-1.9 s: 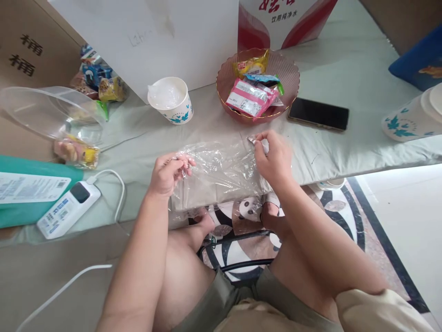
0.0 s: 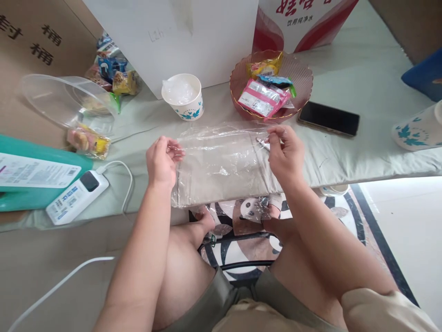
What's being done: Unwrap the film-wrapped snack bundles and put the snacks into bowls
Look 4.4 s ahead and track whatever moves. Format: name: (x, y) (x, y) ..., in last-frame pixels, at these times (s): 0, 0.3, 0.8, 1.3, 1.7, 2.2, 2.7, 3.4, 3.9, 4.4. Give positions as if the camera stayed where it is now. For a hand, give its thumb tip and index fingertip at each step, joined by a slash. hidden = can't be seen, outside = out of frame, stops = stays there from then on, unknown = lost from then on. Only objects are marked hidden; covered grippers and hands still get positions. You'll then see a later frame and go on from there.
clear plastic film: (222, 168) (221, 171) (220, 169) (224, 163) (217, 157) (225, 156) (223, 158) (229, 157) (222, 158) (221, 170)
left hand: (166, 133)/(174, 145) (190, 146)/(187, 150) (177, 136)/(175, 147) (186, 143)/(179, 145) (170, 136)/(161, 132) (198, 154)/(191, 151) (191, 152)/(182, 149) (187, 151)/(177, 156) (165, 141)/(171, 149) (180, 159)/(173, 144)
right hand: (272, 134)/(265, 134) (264, 140)/(258, 140) (266, 137)/(264, 139) (269, 136)/(274, 123) (250, 156)/(253, 157) (265, 141)/(269, 143) (267, 143)/(265, 138) (272, 147)/(277, 147) (265, 147)/(273, 122) (270, 155)/(267, 144)

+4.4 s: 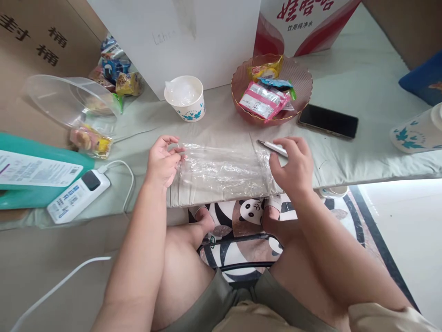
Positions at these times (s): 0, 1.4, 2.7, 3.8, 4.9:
clear plastic film: (222, 171) (226, 145) (233, 178) (229, 155) (237, 164)
left hand: (182, 159)/(175, 145) (226, 164)/(225, 162) (218, 164)/(224, 171) (227, 170)/(223, 159) (241, 168)/(236, 157)
right hand: (271, 156)/(267, 145) (237, 162)/(244, 164) (248, 169)/(247, 170) (242, 156)/(249, 154) (237, 165)/(244, 165)

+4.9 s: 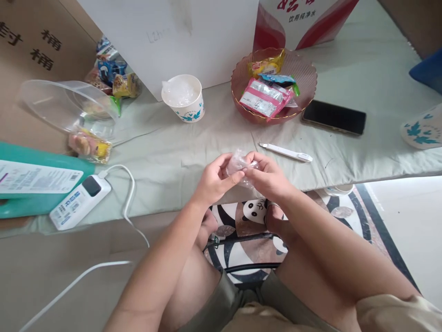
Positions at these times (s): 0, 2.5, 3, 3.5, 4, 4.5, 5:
clear plastic film: (89, 146) (89, 146) (84, 153) (198, 120) (241, 148) (238, 150) (220, 148)
yellow and pink snack packet: (89, 146) (89, 146) (84, 153) (199, 122) (241, 153) (237, 159) (223, 152)
white utility knife: (286, 152) (286, 152) (286, 152) (286, 152) (286, 152) (286, 152) (266, 149)
left hand: (243, 171)/(238, 158) (161, 139)/(168, 154) unknown
right hand: (239, 168)/(246, 167) (110, 138)/(112, 142) (96, 162)/(69, 157) (203, 157)/(191, 141) (254, 174)/(238, 163) (256, 162)/(240, 154) (263, 155)/(262, 152)

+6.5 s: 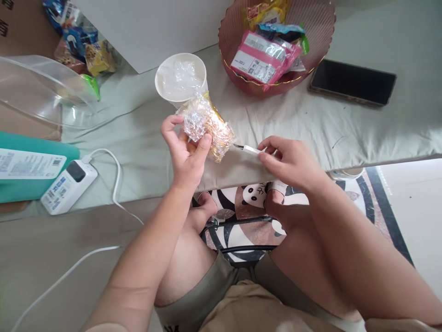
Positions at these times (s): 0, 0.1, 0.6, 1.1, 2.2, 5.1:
clear plastic film: (206, 126) (202, 126) (224, 142) (212, 145) (215, 135) (194, 136)
yellow and pink snack packet: (209, 129) (206, 129) (228, 145) (225, 149) (238, 135) hidden
white utility knife: (256, 151) (256, 152) (273, 120) (283, 114) stops
left hand: (211, 139)/(184, 116) (205, 135)/(180, 118) (228, 146)/(203, 143) (192, 124)/(192, 137) (179, 135)/(174, 125) (128, 110)/(133, 134)
right hand: (261, 156)/(259, 155) (262, 157)/(261, 159) (284, 126)/(276, 124) (250, 156)/(230, 146) (301, 123)/(285, 119) unknown

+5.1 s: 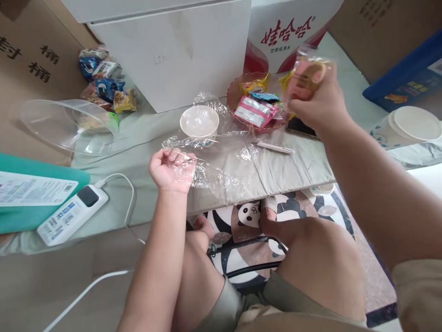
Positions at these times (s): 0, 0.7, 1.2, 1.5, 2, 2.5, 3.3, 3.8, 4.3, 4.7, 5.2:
clear plastic film: (218, 161) (221, 184) (230, 187) (245, 177) (230, 168) (228, 171) (226, 174) (235, 175) (240, 186) (236, 175) (237, 166)
left hand: (167, 143)/(166, 161) (190, 147)/(187, 165) (200, 155)/(192, 167) (197, 150)/(203, 153) (199, 149)/(192, 152) (201, 162)/(194, 155) (189, 166)/(184, 168) (192, 160)/(188, 166) (217, 187)/(204, 176) (172, 146)/(208, 145) (233, 166)/(226, 169)

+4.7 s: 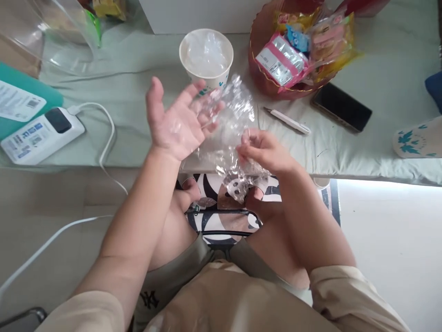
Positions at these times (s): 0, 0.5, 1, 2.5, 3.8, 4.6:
clear plastic film: (231, 136) (236, 128) (223, 129) (235, 143) (234, 141) (183, 91)
left hand: (154, 69)/(206, 85) (231, 127)/(222, 129) (216, 124)/(214, 130) (215, 128)/(221, 126) (222, 139)/(219, 131) (183, 99)/(178, 84)
right hand: (229, 149)/(248, 150) (242, 128)/(257, 135) (237, 148)/(246, 123) (252, 135)/(249, 131) (245, 145)/(253, 138) (247, 131)/(241, 133)

